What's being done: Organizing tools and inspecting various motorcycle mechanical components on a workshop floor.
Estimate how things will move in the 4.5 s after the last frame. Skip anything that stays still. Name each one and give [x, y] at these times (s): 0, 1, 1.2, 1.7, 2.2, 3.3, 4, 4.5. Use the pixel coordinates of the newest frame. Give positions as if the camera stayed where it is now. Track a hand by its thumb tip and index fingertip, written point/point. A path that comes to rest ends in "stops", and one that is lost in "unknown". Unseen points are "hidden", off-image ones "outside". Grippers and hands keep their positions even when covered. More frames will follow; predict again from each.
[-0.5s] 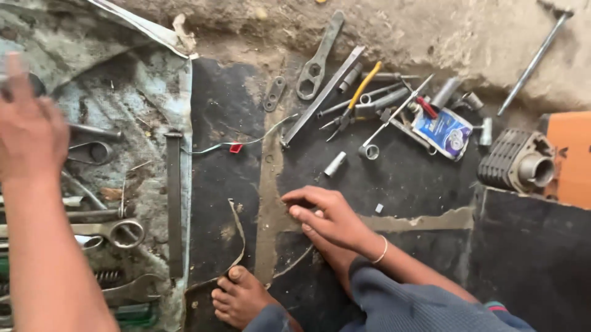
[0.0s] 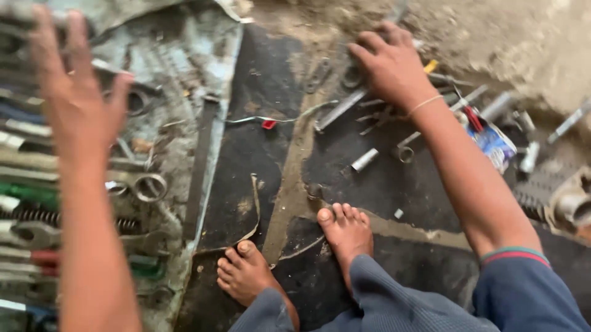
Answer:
flat multi-hole spanner: [371, 50] [132, 24] hidden hidden hidden hidden hidden hidden
long silver metal bar: [356, 97] [356, 97] [356, 97] [356, 97] [356, 97] [182, 159] [167, 161] [166, 153]
left hand: [127, 83]/[81, 32] [131, 25]/[137, 28] [183, 37]/[165, 35] [198, 48]/[170, 7] [207, 71]/[152, 11] [193, 203]/[176, 201] [173, 213]/[159, 201] [194, 213]/[165, 197]
right hand: [373, 64]/[359, 46] [296, 172]/[289, 150] [317, 163]/[311, 144] [317, 184]/[309, 168] [357, 138]/[356, 123] [190, 176]/[168, 174] [178, 156]/[171, 156] [201, 146]/[187, 146]

